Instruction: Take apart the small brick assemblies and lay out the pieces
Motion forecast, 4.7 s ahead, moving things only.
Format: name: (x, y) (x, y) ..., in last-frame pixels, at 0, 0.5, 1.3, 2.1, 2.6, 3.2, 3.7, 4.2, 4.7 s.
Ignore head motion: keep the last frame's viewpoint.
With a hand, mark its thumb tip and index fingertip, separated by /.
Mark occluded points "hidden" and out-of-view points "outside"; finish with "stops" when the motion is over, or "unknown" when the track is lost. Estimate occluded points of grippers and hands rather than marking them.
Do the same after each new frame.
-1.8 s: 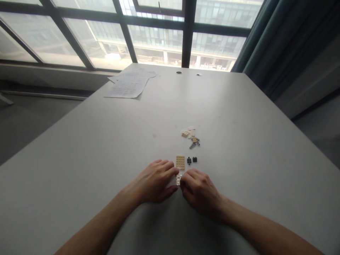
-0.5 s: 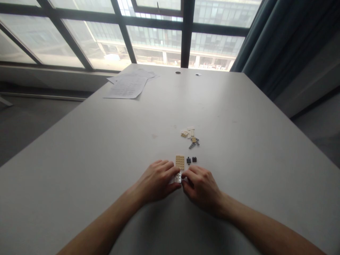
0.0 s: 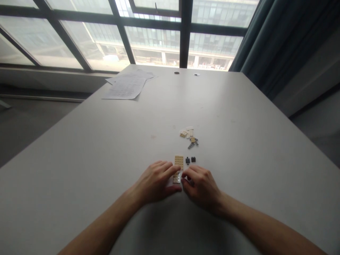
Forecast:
white studded plate: (190, 134) (190, 134) hidden (191, 134) (195, 157) (198, 162) (196, 160) (199, 158) (192, 159)
left hand: (182, 188)/(180, 171) (182, 163)/(184, 159) (188, 137)/(190, 137) (190, 137)/(191, 134) (193, 164)/(194, 161) (194, 165)/(196, 165) (192, 161)/(194, 160) (194, 164)/(197, 163) (189, 156)/(192, 156)
right hand: (184, 179)/(185, 182) (185, 175)/(186, 179) (184, 177)/(183, 179) (187, 171)/(185, 169) (197, 161)/(197, 158) (203, 160)/(200, 162) (196, 163)/(195, 158) (201, 160)/(202, 155) (193, 165)/(196, 162)

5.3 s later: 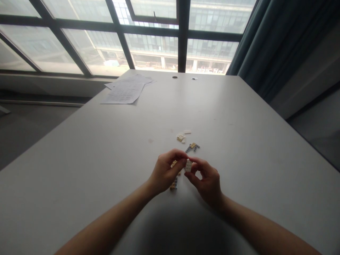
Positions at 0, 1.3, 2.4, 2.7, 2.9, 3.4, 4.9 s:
white studded plate: (189, 166) (192, 181) (194, 184) stops
narrow white brick strip: hidden hidden hidden (199, 159) (200, 163) (201, 172) (199, 171)
left hand: (186, 160)/(186, 160) (184, 188)/(189, 184) (184, 140)/(186, 138) (200, 161)/(202, 154) (204, 176)/(208, 169) (200, 174)/(196, 176) (195, 175)/(204, 166)
right hand: (187, 173)/(189, 160) (190, 186)/(187, 179) (191, 186)/(189, 177) (204, 168)/(200, 164) (203, 170)/(199, 175) (204, 173)/(205, 172) (202, 175)/(202, 174)

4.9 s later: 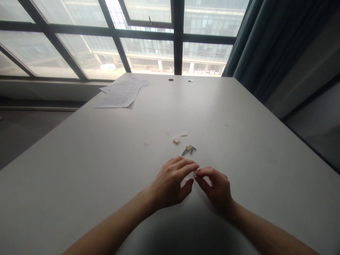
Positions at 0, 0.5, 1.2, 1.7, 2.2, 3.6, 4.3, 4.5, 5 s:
narrow white brick strip: (195, 174) (194, 175) hidden hidden hidden (191, 183) stops
left hand: (191, 179)/(200, 169) (196, 179)/(198, 171) (196, 179)/(197, 173) (196, 179)/(197, 174) (195, 179)/(197, 174) (187, 193)/(186, 187) (186, 191)/(183, 184) (193, 190)/(184, 182) (187, 191)/(180, 186)
right hand: (199, 178)/(198, 178) (200, 180)/(197, 180) (198, 182)/(196, 180) (198, 181)/(195, 180) (198, 181)/(195, 180) (195, 187)/(190, 184) (196, 187)/(191, 187) stops

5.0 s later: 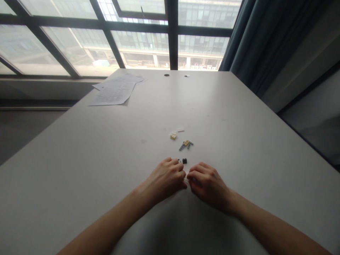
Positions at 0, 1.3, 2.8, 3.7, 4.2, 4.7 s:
gray brick strip: (182, 147) (182, 147) (186, 152) (196, 167) (196, 175) (194, 176)
left hand: (185, 185)/(178, 180) (187, 183)/(181, 177) (184, 154)/(183, 153) (194, 164)/(193, 167) (190, 192)/(191, 187) (190, 195)/(192, 183)
right hand: (191, 180)/(188, 182) (191, 181)/(190, 173) (197, 165)/(195, 158) (201, 172)/(199, 172) (200, 179)/(199, 185) (197, 181)/(197, 173)

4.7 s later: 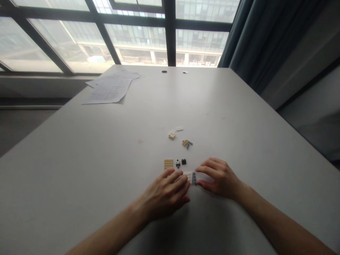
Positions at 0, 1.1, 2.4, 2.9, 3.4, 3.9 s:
small tan plate: (185, 142) (185, 142) (195, 163) (195, 165) (195, 167) (196, 169)
left hand: (190, 197)/(191, 184) (186, 187)/(188, 178) (195, 164)/(194, 166) (200, 167)/(195, 171) (202, 168)/(196, 173) (199, 170)/(196, 170)
right hand: (197, 182)/(196, 174) (194, 180)/(192, 170) (198, 171)/(198, 164) (198, 172)/(198, 171) (201, 169)/(201, 173) (200, 170)/(198, 166)

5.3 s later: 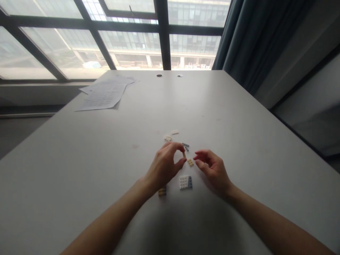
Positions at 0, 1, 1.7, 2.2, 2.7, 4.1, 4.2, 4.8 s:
small white brick: hidden (169, 137) (169, 137) (169, 137) (170, 139) (202, 160) stops
left hand: (183, 158)/(183, 152) (187, 164)/(191, 161) (192, 164)/(194, 158) (170, 140)/(169, 133) (171, 142)/(171, 139) (185, 158)/(185, 164) (180, 155)/(181, 160) (165, 141)/(165, 135)
right hand: (197, 162)/(196, 155) (193, 165)/(191, 161) (195, 164)/(193, 159) (195, 163)/(194, 159) (198, 161)/(195, 157) (204, 163)/(200, 158) (206, 163)/(200, 159) (207, 164)/(200, 158)

